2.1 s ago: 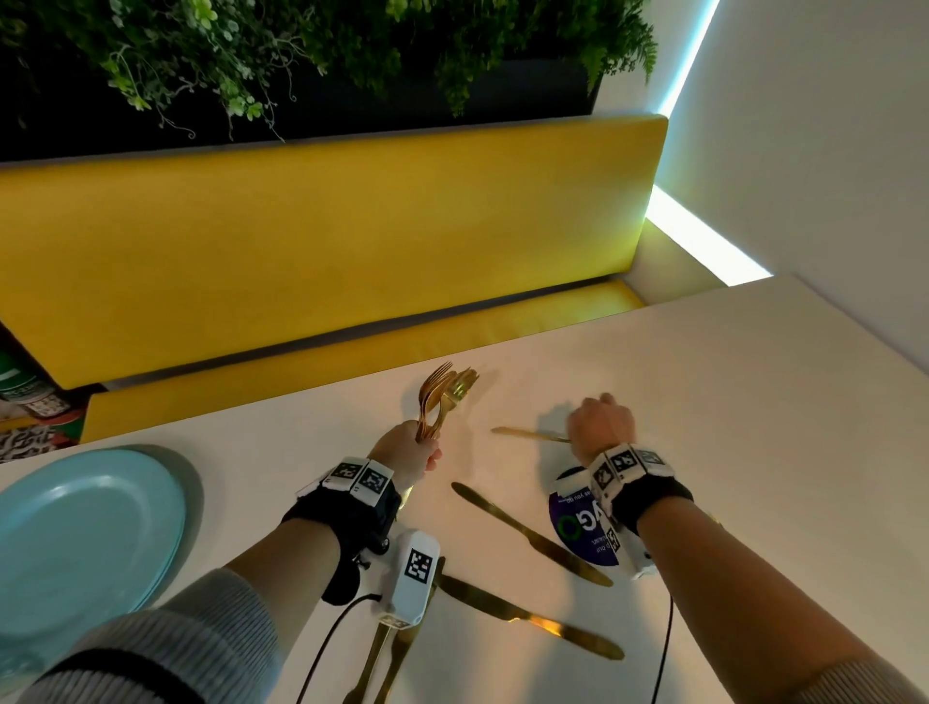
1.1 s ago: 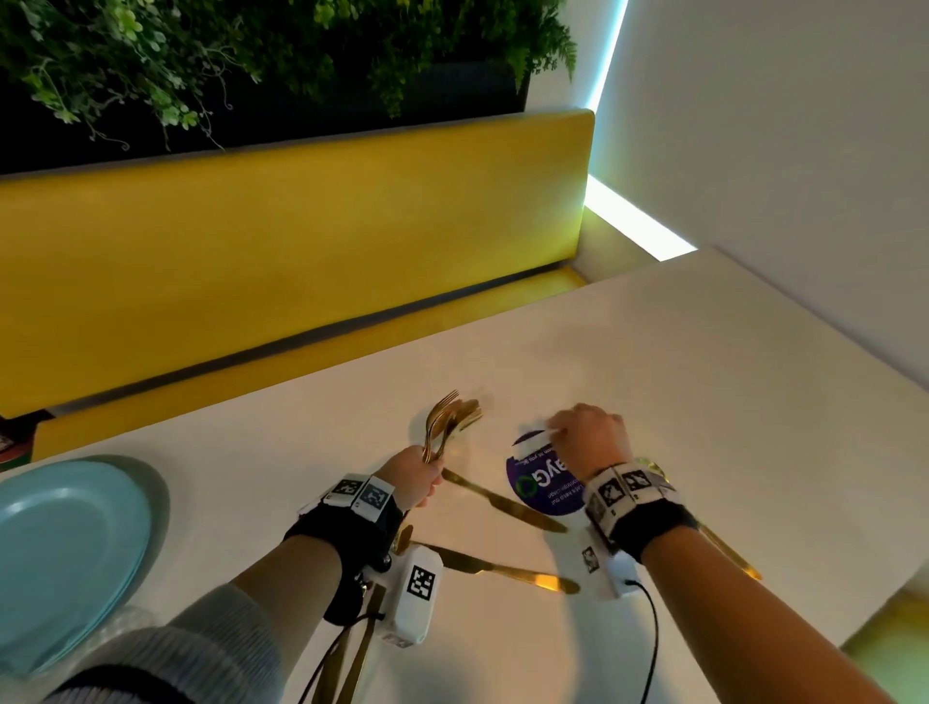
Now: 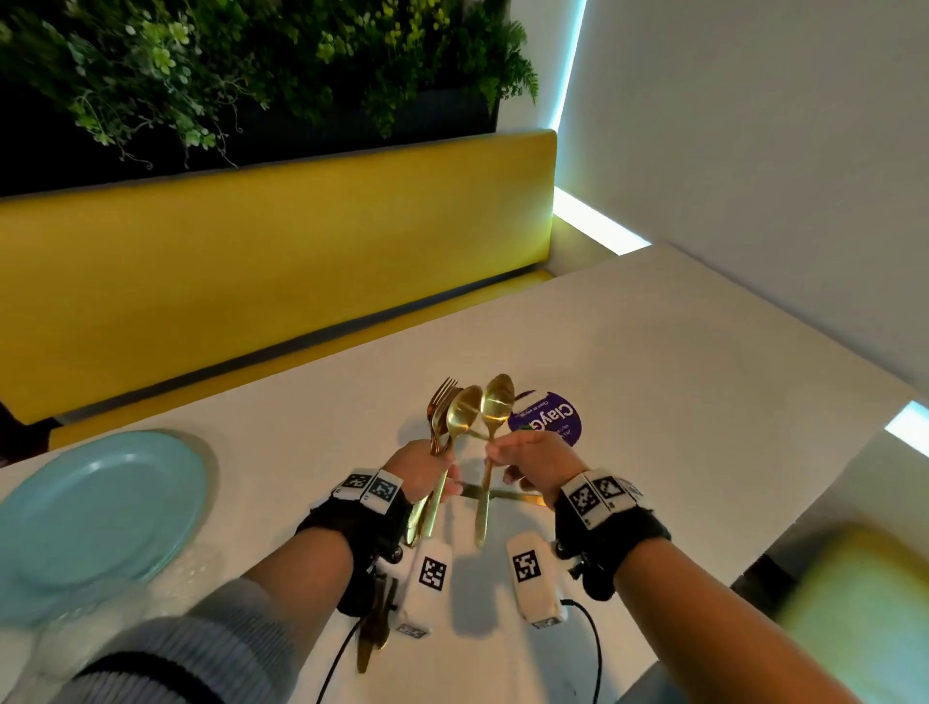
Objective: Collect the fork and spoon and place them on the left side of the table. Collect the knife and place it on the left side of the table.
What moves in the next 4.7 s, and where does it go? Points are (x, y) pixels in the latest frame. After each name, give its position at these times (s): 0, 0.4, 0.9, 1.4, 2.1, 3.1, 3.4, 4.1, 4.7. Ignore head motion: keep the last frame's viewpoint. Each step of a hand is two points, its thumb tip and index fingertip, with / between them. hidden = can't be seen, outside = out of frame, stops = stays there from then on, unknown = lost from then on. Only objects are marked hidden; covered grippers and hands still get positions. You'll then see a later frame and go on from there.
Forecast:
bunch of gold forks and spoons: (438, 443) (353, 602) outside outside outside outside outside stops
gold spoon: (491, 443) (365, 636) outside hidden hidden hidden hidden hidden hidden
left hand: (455, 457)/(457, 468) (403, 585)/(412, 606) outside outside outside outside outside (401, 487)/(401, 492) (417, 451)/(417, 446)
right hand: (488, 448)/(488, 449) (402, 592)/(395, 604) outside outside outside outside outside (523, 502)/(519, 489) (519, 501)/(524, 506)

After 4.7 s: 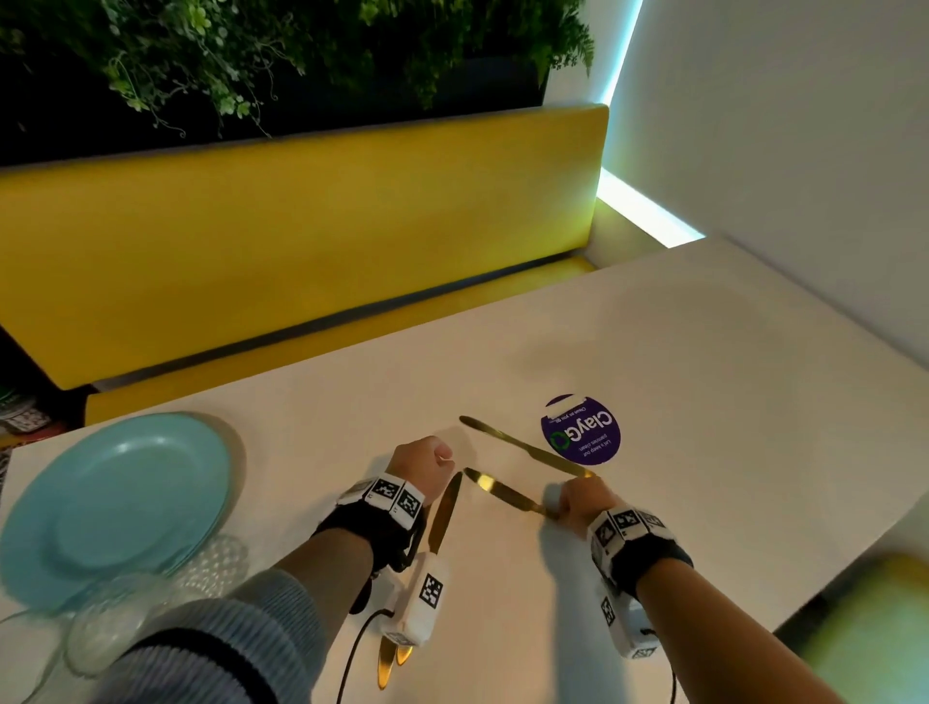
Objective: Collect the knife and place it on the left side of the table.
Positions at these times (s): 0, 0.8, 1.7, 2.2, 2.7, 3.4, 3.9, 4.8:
gold knife: (530, 505) (442, 421) (423, 404) (442, 406) (393, 423) (317, 551) (292, 621) (299, 574)
gold knife: (527, 447) (482, 426) (511, 449) (440, 425) (403, 419) hidden hidden hidden
gold knife: (437, 537) (437, 537) (437, 537) (437, 537) (437, 537) (450, 585) (434, 666) (307, 576)
left hand: (449, 457)/(448, 449) (450, 435)/(461, 450) (422, 416)/(432, 421) (432, 437)/(447, 451) (394, 437)/(403, 456) (323, 559)/(340, 577) (310, 618)/(324, 644) (329, 578)/(336, 605)
right hand: (553, 515)/(556, 520) (484, 447)/(485, 447) (523, 463)/(526, 461) (473, 496)/(457, 481) (437, 456)/(428, 448) (454, 618)/(460, 625) (435, 679)/(446, 703) (354, 587)/(348, 593)

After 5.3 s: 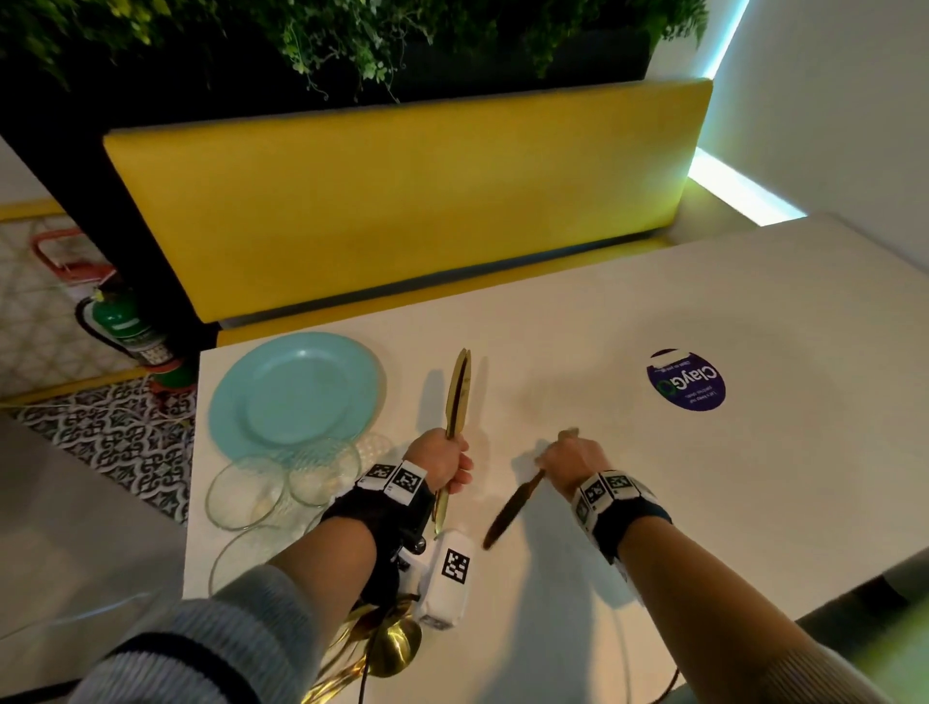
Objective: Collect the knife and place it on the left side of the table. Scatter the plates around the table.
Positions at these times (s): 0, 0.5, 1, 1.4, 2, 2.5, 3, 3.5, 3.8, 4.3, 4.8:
gold knife: (454, 424) (467, 436) (492, 536) (473, 677) (372, 688) stops
gold knife: (528, 488) (549, 444) (490, 517) hidden hidden hidden hidden hidden hidden hidden hidden
teal plate: (296, 398) (296, 398) (296, 398) (296, 398) (296, 398) (296, 398) (296, 398) (296, 398) (301, 404) (283, 335) (400, 341)
left hand: (456, 440)/(467, 449) (474, 458)/(484, 468) (498, 564)/(498, 584) outside/(444, 693) outside outside/(328, 692) (269, 426)/(266, 427) (216, 401)/(190, 407) (236, 413)/(217, 422) (212, 337)/(199, 347) (298, 300)/(305, 341)
right hand: (547, 459)/(543, 461) (570, 482)/(571, 486) (500, 594)/(493, 610) (561, 690)/(565, 675) (516, 692)/(517, 675) (475, 657)/(478, 640) (412, 470)/(416, 466) (355, 376)/(379, 364) (353, 383)/(369, 373) (347, 315)/(355, 311) (490, 341)/(504, 347)

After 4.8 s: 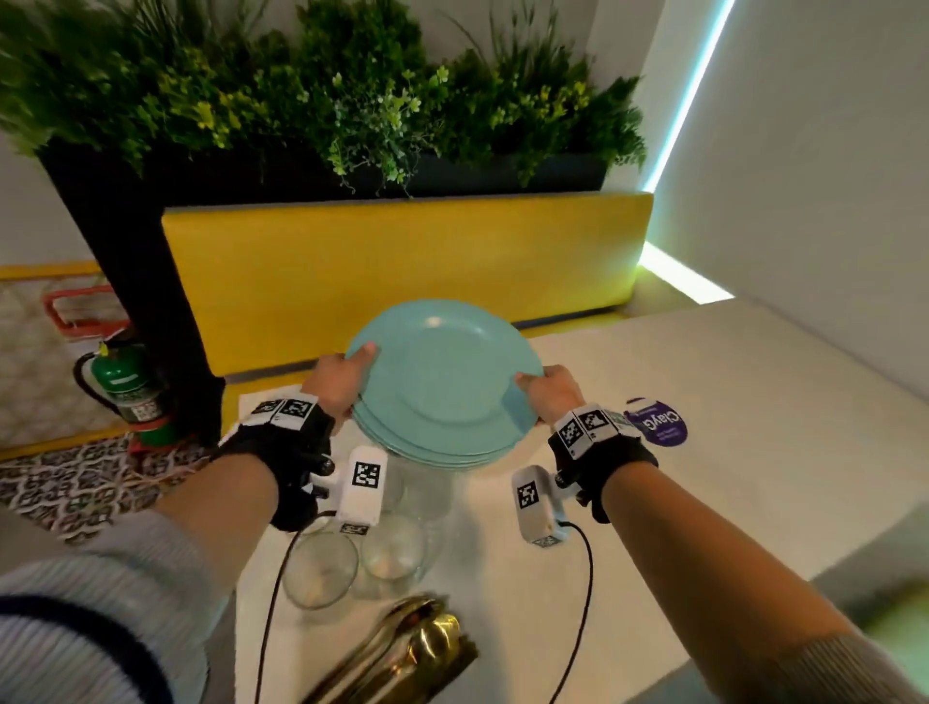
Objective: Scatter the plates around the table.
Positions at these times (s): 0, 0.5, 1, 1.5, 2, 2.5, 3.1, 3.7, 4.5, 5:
teal plate: (444, 377) (661, 461) (789, 457) (792, 478) stops
teal plate: hidden (533, 440) (577, 397) (576, 401) (585, 411) (606, 449) (614, 503) (642, 546) (625, 542) (596, 583)
teal plate: hidden hidden hidden hidden hidden hidden (556, 462) (509, 444) (554, 425) (617, 385)
left hand: (379, 342)/(373, 376) (532, 405)/(522, 430) (569, 353)/(551, 366) (584, 354)/(567, 366) (595, 363)/(578, 373) (603, 391)/(596, 406) (537, 431)/(524, 444) (448, 408)/(431, 418) (496, 384)/(482, 396) (564, 350)/(550, 364)
right hand: (516, 377)/(522, 384) (748, 489)/(753, 488) (850, 496)/(844, 500) (840, 507)/(834, 515) (832, 509)/(831, 527) (727, 454)/(718, 466) (719, 569)/(722, 577) (708, 617)/(705, 613) (705, 597)/(704, 594) unknown

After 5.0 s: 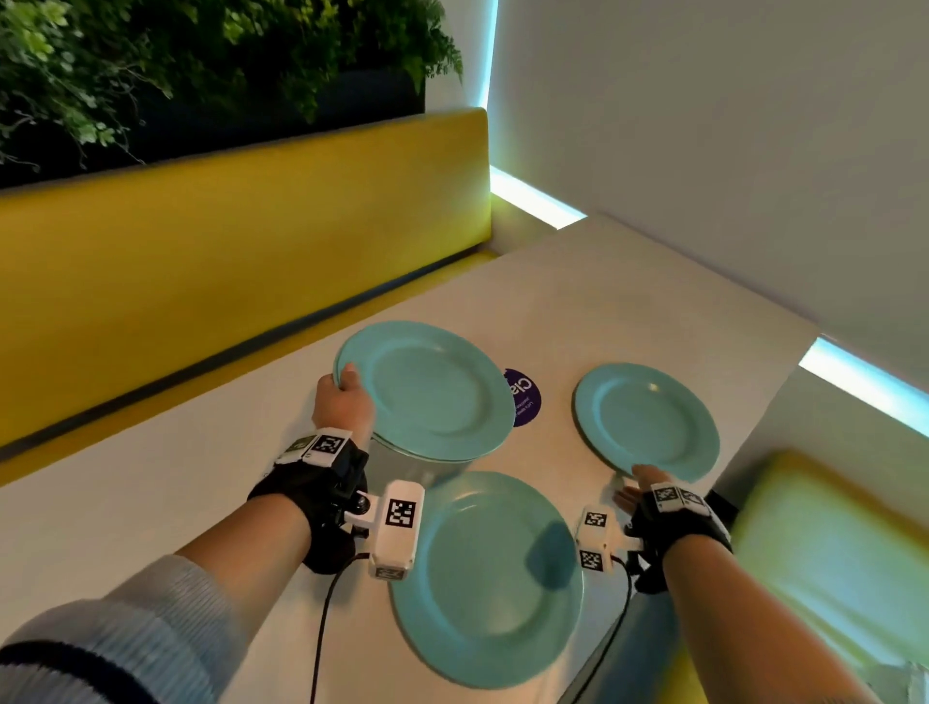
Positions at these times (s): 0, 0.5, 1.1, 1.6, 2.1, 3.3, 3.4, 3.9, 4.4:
teal plate: (425, 389) (439, 383) (438, 376) (480, 331) (503, 319) (496, 308) stops
teal plate: hidden hidden hidden (372, 363) (363, 361) (355, 391) (354, 396) (340, 396) (339, 393)
left hand: (342, 364)/(340, 379) (373, 350)/(367, 366) (356, 347)/(361, 355) (303, 341)/(306, 352) (291, 346)/(295, 357) (284, 383)/(285, 388) (281, 390)/(284, 402) (275, 392)/(270, 423) (280, 390)/(250, 403)

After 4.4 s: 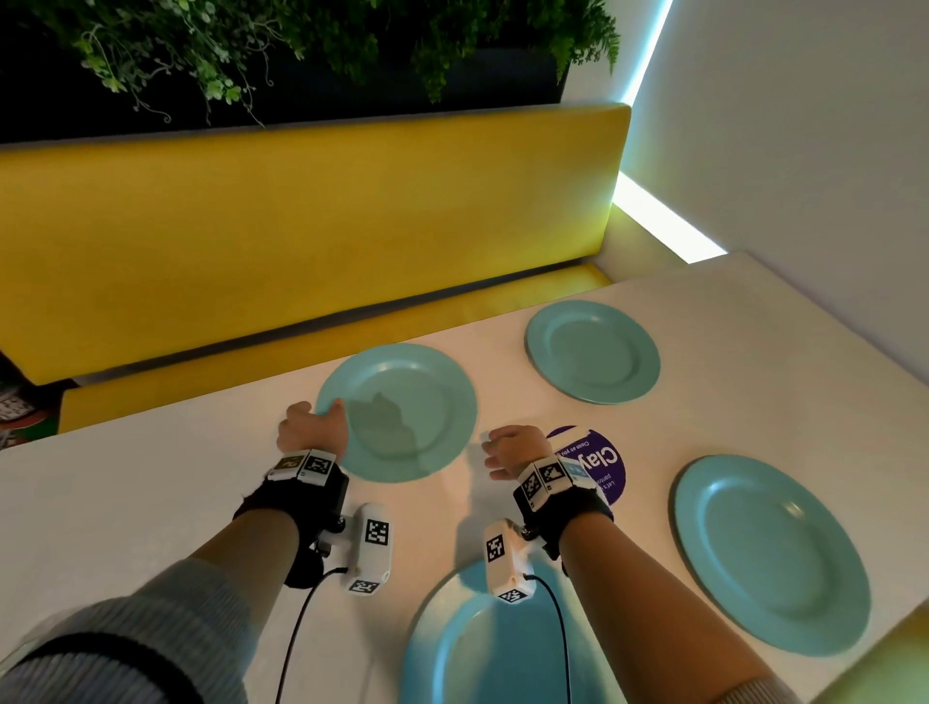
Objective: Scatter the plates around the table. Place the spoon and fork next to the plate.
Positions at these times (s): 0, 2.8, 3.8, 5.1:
teal plate: (771, 552) (793, 587) outside outside
left hand: (335, 403)/(303, 406) (510, 544)/(521, 552) outside outside
right hand: (486, 450)/(484, 443) (767, 675)/(792, 672) outside outside

